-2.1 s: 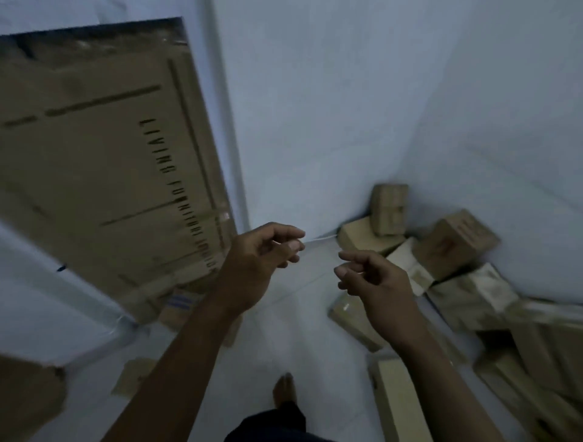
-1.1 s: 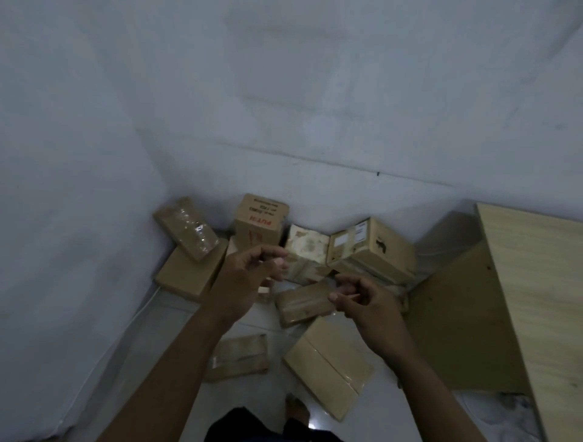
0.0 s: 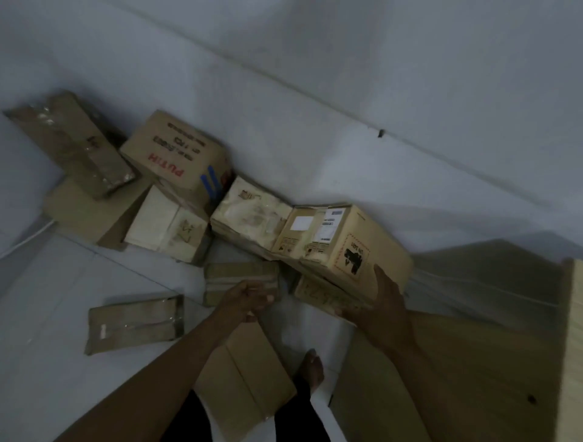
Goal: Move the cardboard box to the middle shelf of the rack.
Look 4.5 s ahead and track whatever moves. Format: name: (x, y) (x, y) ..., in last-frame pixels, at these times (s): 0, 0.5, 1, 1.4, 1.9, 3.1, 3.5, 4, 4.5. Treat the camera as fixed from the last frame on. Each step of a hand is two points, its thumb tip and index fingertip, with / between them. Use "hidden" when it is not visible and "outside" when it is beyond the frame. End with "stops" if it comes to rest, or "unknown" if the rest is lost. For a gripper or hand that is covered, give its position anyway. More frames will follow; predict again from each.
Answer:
cardboard box with torn tape seam: (342, 248) (344, 240) (298, 294) outside hidden hidden hidden hidden hidden
left hand: (269, 302)/(266, 290) (311, 272)/(303, 253) (248, 328)/(223, 281) outside unknown
right hand: (335, 308)/(376, 263) (337, 279)/(387, 251) (298, 316)/(340, 263) outside/(8, 417) unknown

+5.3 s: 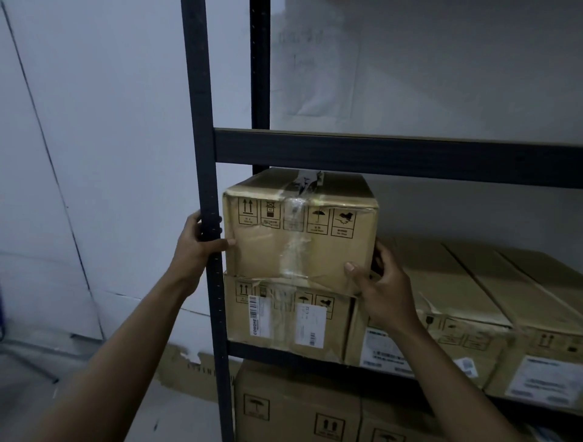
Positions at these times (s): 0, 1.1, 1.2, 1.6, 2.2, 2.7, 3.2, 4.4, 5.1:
cardboard box with torn tape seam: (299, 232) (330, 267) stops
left hand: (232, 243)/(217, 213) (274, 415)/(281, 403) outside unknown
right hand: (347, 263)/(364, 237) outside outside unknown

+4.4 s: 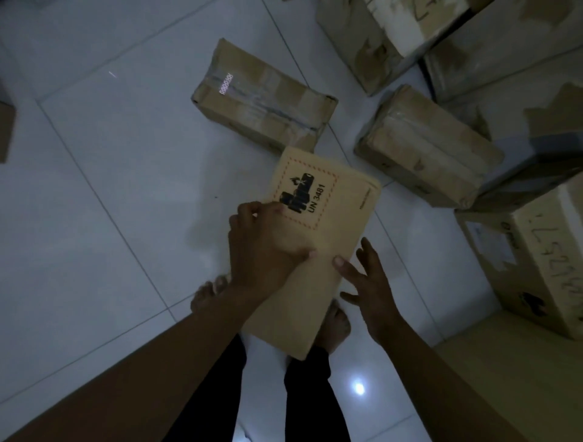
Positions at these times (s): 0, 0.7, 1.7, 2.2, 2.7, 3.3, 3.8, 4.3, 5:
plain cardboard box with clear tape: (305, 251) (370, 276) hidden hidden hidden hidden hidden hidden hidden
left hand: (313, 253)/(281, 208) (337, 254)/(327, 238) unknown
right hand: (329, 258)/(357, 234) (392, 277)/(437, 254) unknown

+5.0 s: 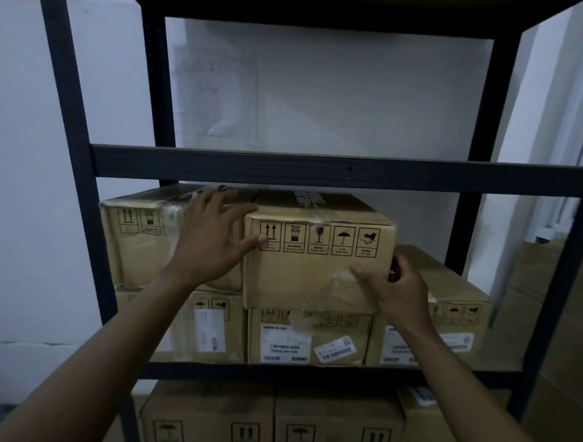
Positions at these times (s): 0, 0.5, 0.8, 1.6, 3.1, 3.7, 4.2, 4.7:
left hand: (263, 233)/(253, 203) (264, 225)/(253, 204) (264, 223)/(251, 205) (327, 365)/(333, 348) unknown
right hand: (355, 269)/(374, 249) (353, 285)/(366, 256) (352, 284)/(367, 264) (367, 380)/(389, 337) unknown

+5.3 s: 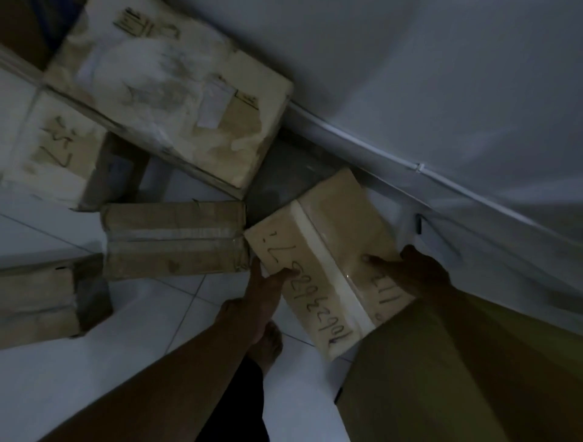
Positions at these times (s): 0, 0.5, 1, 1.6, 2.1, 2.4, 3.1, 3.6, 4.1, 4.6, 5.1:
cardboard box with handwritten numbers: (330, 262) (365, 351) hidden hidden hidden hidden hidden hidden hidden hidden hidden
left hand: (297, 269)/(270, 249) (251, 383)/(266, 346) unknown
right hand: (361, 254)/(398, 254) (397, 303)/(425, 265) unknown

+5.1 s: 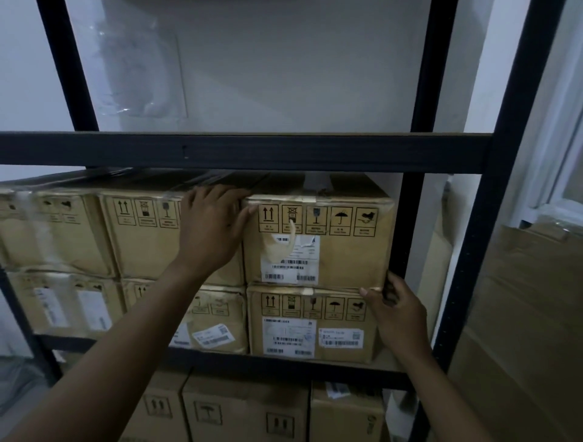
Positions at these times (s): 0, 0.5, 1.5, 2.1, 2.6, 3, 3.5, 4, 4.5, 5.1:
cardboard box with handwritten numbers: (317, 237) (327, 256) (327, 256) hidden hidden hidden hidden hidden hidden hidden
left hand: (253, 204)/(246, 193) (270, 297)/(280, 285) unknown
right hand: (362, 290)/(375, 271) (356, 338)/(374, 309) unknown

